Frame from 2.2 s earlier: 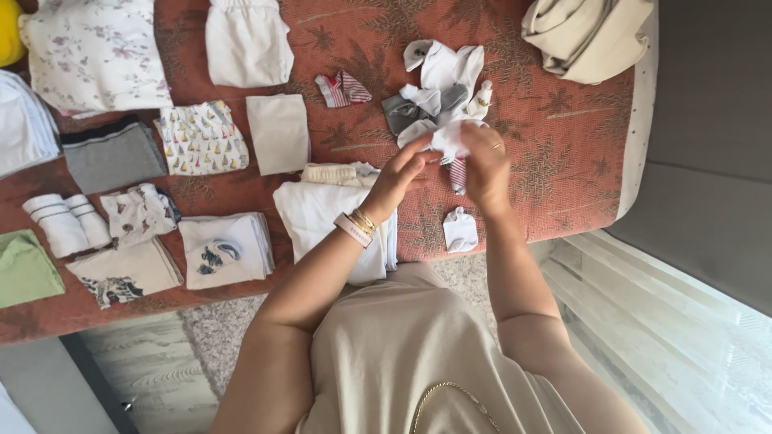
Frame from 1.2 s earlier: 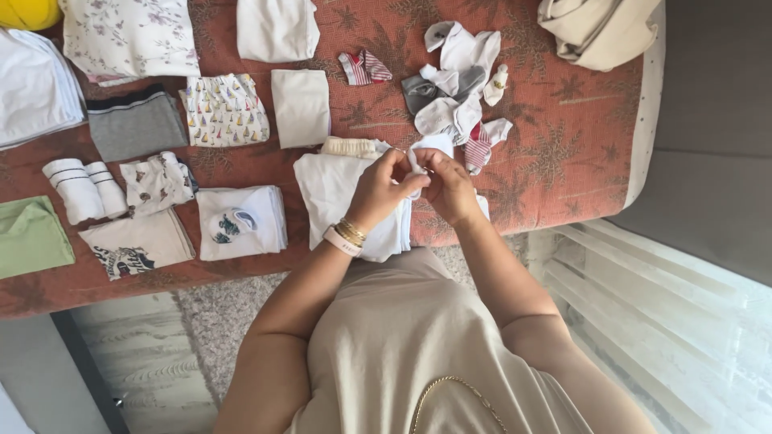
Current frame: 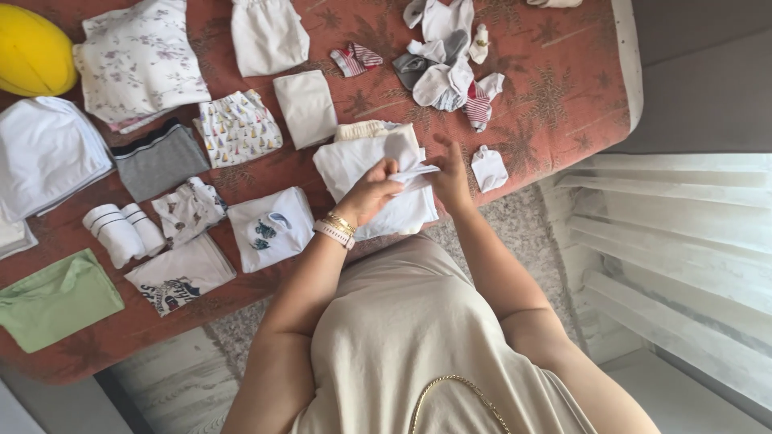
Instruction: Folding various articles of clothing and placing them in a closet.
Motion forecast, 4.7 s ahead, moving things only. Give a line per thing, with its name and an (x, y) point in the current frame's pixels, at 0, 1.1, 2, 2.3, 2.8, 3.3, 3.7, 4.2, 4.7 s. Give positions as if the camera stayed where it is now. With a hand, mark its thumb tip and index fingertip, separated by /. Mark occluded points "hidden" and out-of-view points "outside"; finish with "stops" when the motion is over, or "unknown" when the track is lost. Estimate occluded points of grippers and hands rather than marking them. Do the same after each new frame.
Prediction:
white sock: (407, 160) (428, 186) (380, 178) (392, 172) (392, 171) (392, 171) (392, 171) (387, 178) (383, 183)
white sock: (489, 169) (489, 169) (489, 169) (489, 169) (469, 165) (446, 156) (409, 156) (388, 176) (384, 181)
left hand: (401, 185)/(393, 176) (421, 194)/(433, 188) (357, 181)/(350, 180) (353, 182)/(337, 182) (438, 158)/(436, 145) (436, 144)/(434, 134) (376, 133)/(373, 127) (362, 188)/(365, 188) (369, 190)/(355, 173)
right hand: (424, 172)/(435, 137) (423, 128)/(398, 141) (415, 167)/(412, 170) (426, 176)/(431, 169) (483, 159)/(483, 164) (466, 170)/(456, 134) (456, 177)/(449, 167) (421, 176)/(419, 178) (405, 176)/(413, 161)

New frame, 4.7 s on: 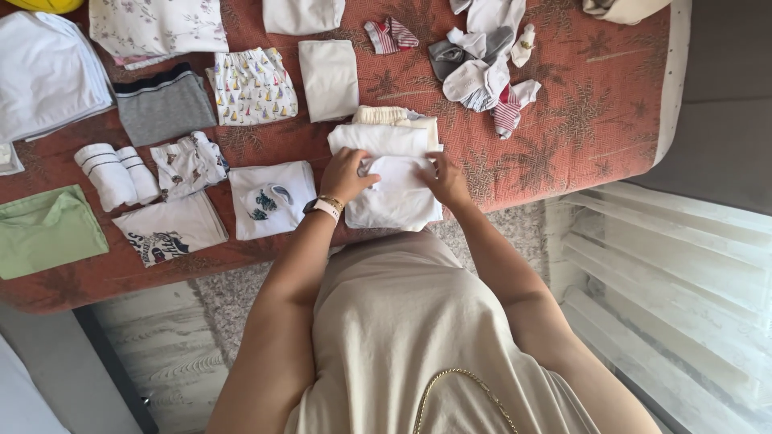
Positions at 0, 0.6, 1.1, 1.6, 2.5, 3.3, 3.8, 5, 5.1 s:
white sock: (396, 176) (408, 147) (391, 151) (385, 173) (316, 187) (266, 202) stops
white sock: (396, 171) (408, 143) (392, 146) (386, 168) (318, 184) (266, 202) stops
white sock: (463, 81) (463, 81) (463, 81) (463, 81) (463, 81) (463, 81) (463, 81) (483, 104) (476, 103)
left hand: (379, 178)/(368, 158) (406, 158)/(398, 147) (393, 161)/(400, 156) (371, 143)/(380, 147) (317, 192)/(316, 185) (266, 198)/(228, 182) (384, 155)/(380, 128) (483, 110)/(486, 102) (473, 116)/(474, 114)
right hand: (418, 170)/(429, 156) (421, 150)/(433, 133) (396, 174)/(401, 144) (411, 182)/(409, 177) (322, 192)/(336, 184) (308, 192)/(303, 173) (455, 125)/(453, 118) (490, 115)/(498, 99) (489, 117)/(495, 98)

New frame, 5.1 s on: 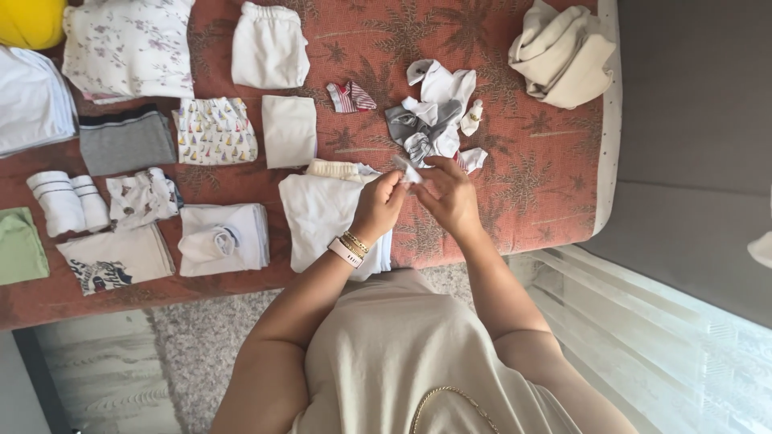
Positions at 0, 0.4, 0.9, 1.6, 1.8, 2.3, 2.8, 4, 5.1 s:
white sock: (409, 171) (387, 190) (356, 231) (332, 241) (334, 231) (341, 223) (361, 210) hidden hidden
white sock: hidden (441, 144) (441, 144) (441, 144) (441, 144) (441, 144) (446, 147) (359, 234) (355, 226)
left hand: (405, 183)/(406, 180) (377, 207)/(383, 212) (335, 221)/(343, 216) (302, 238)/(335, 227) (296, 215)/(306, 215) (329, 213)/(323, 210) (352, 180)/(349, 175) (359, 237)/(352, 228) (347, 224)/(347, 227)
right hand: (415, 187)/(420, 170) (400, 200)/(400, 192) (378, 235)/(363, 230) (367, 222)/(360, 229) (381, 216)/(375, 226) (360, 218)/(368, 223) (442, 155)/(441, 147) (378, 221)/(378, 191) (370, 208)/(365, 214)

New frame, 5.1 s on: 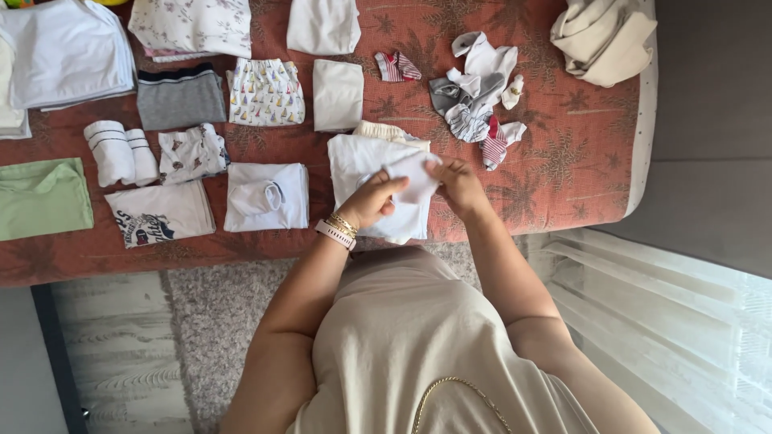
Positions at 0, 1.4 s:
white sock: (414, 176) (398, 176)
left hand: (399, 181)/(397, 186) (391, 167)/(387, 171)
right hand: (429, 159)/(421, 168) (408, 170)/(413, 165)

